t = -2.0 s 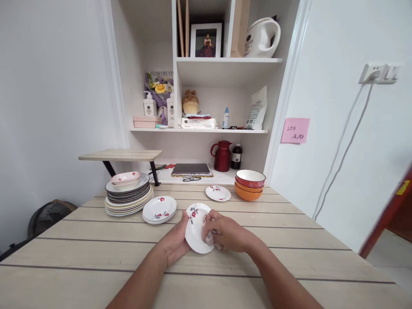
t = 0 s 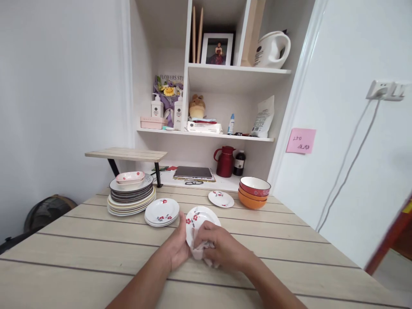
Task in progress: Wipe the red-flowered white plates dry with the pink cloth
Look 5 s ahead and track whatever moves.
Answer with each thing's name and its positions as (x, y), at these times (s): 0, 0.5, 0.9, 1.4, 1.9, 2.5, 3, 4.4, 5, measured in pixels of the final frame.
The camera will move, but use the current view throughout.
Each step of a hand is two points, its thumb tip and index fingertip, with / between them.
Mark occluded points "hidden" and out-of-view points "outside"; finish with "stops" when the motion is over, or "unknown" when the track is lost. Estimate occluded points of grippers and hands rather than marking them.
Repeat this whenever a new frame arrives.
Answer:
white plate with red flowers: (203, 229) (204, 231) (204, 230) (205, 232) (205, 229) (205, 233) (197, 223) (204, 233) (204, 229)
pink cloth: (203, 251) (211, 222) (206, 247) (208, 219) (205, 247) (207, 216) (206, 240) (197, 225) (215, 237)
left hand: (186, 212)/(208, 217) (188, 212)/(207, 213) (187, 211)/(211, 218) (189, 212)/(208, 215) (186, 211)/(212, 218) (186, 211)/(208, 214) (183, 209)/(201, 210) (189, 212)/(208, 215) (188, 211)/(208, 214)
right hand: (207, 256)/(195, 252) (214, 225)/(206, 218) (206, 250)/(194, 247) (211, 223)/(203, 215) (206, 252)/(195, 244) (208, 219)/(202, 212) (208, 245)/(200, 238) (202, 231)/(189, 224) (221, 240)/(208, 238)

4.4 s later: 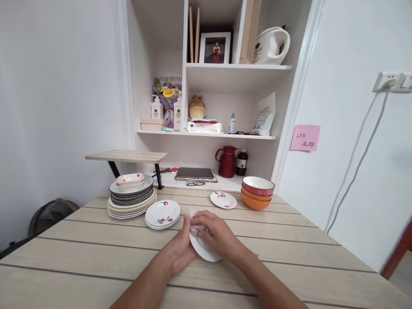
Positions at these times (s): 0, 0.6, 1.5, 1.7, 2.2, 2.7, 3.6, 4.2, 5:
white plate with red flowers: (205, 236) (205, 232) (207, 233) (207, 234) (198, 223) (208, 233) (204, 232) (207, 232) (201, 226)
pink cloth: (198, 227) (217, 240) (200, 222) (203, 216) (209, 238) (207, 219) (205, 218) (197, 232) (207, 243)
left hand: (190, 214)/(210, 217) (189, 213)/(210, 215) (192, 213)/(211, 213) (198, 218)/(209, 213) (191, 212)/(200, 210) (191, 215)/(210, 216) (188, 213)/(207, 212) (187, 213)/(208, 215) (182, 212)/(207, 214)
right hand: (203, 233)/(190, 226) (223, 243)/(210, 241) (204, 228)/(195, 217) (209, 222)/(201, 216) (214, 238)/(203, 234) (211, 223)/(202, 216) (211, 223)/(203, 216) (202, 237)/(190, 228) (207, 241)/(199, 233)

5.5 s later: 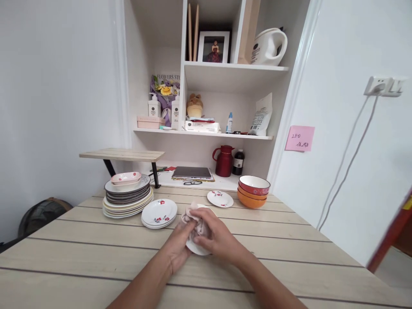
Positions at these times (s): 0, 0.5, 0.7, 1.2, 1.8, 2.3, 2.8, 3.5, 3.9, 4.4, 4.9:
white plate with red flowers: (200, 232) (190, 216) (198, 220) (200, 223) (204, 220) (198, 223) (200, 223) (198, 226) (196, 228) (196, 230) (198, 225)
pink cloth: (196, 222) (185, 208) (192, 210) (200, 213) (201, 213) (204, 226) (207, 220) (203, 217) (203, 218) (201, 220) (192, 211)
left hand: (199, 220)/(200, 214) (184, 210)/(184, 203) (191, 213)/(190, 204) (200, 214)/(193, 204) (189, 211)/(182, 196) (208, 233)/(212, 213) (205, 231)/(216, 217) (199, 225)/(206, 208) (197, 226)/(211, 220) (195, 222)/(206, 215) (190, 217)/(192, 206)
right hand: (198, 240)/(190, 214) (213, 208)/(202, 211) (211, 208)/(191, 210) (212, 209)/(197, 209) (217, 208)/(202, 207) (212, 208)/(200, 211) (217, 206)/(200, 209) (213, 207)/(197, 211) (214, 206)/(197, 212) (210, 208)/(196, 216) (213, 208)/(197, 212)

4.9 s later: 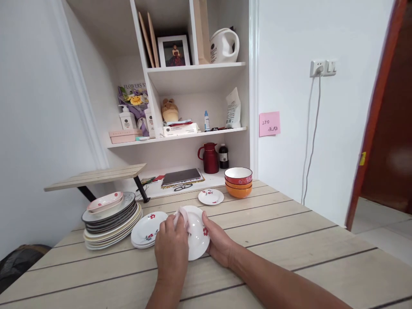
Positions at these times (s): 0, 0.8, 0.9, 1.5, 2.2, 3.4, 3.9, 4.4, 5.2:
white plate with red flowers: (191, 233) (194, 224) (194, 224) (194, 228) (194, 228) (189, 236) (195, 226) (195, 226) (192, 226)
pink cloth: (182, 220) (204, 236) (202, 233) (180, 222) (200, 229) (192, 228) (186, 226) (188, 230) (202, 234)
left hand: (181, 226)/(182, 215) (199, 240)/(213, 232) (195, 238)/(208, 229) (176, 231)/(183, 218) (194, 238)/(205, 230) (186, 232)/(193, 222) (186, 231)/(188, 220) (185, 232)/(177, 213) (191, 244)/(204, 221)
right hand: (202, 211)/(188, 219) (208, 206)/(190, 219) (210, 205)/(192, 216) (205, 209)/(193, 216) (207, 207)/(191, 219) (199, 212)/(184, 224) (207, 208)/(190, 214) stops

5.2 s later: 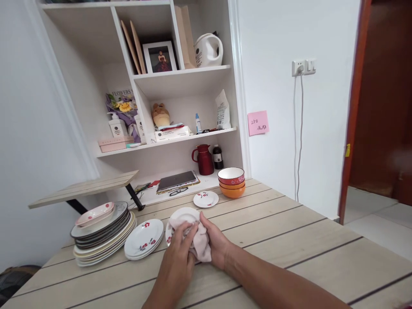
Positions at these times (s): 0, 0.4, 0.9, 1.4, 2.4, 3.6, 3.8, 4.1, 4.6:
white plate with red flowers: (185, 233) (184, 237) (185, 239) (184, 238) (183, 246) (187, 230) (184, 239) (186, 236) (189, 242)
pink cloth: (196, 239) (193, 244) (186, 230) (189, 233) (177, 226) (192, 236) (187, 232) (183, 231) (189, 239)
left hand: (185, 251)/(198, 226) (181, 246)/(193, 236) (179, 245)/(193, 228) (190, 245)/(199, 234) (179, 237)/(182, 221) (192, 251)/(200, 234) (185, 245)/(194, 227) (175, 245)/(179, 228) (175, 251)/(182, 223)

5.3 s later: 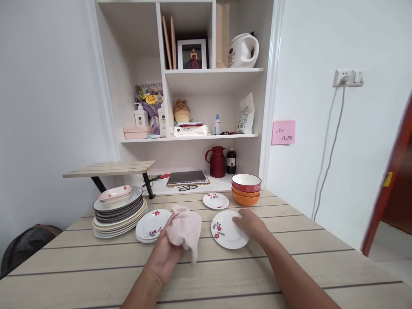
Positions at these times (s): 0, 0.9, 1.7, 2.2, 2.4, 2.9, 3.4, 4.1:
pink cloth: (185, 229) (188, 225) (213, 248) (208, 239) (204, 241) (203, 243) (204, 235) (198, 237)
left hand: (180, 223)/(180, 211) (177, 224)/(174, 208) (196, 240)/(203, 222) unknown
right hand: (235, 220)/(237, 220) (199, 235)/(201, 222) (211, 233)/(203, 208) (208, 218)/(203, 213) (201, 227)/(203, 217) (198, 236)/(198, 225) (205, 233)/(202, 215) (201, 234)/(204, 225)

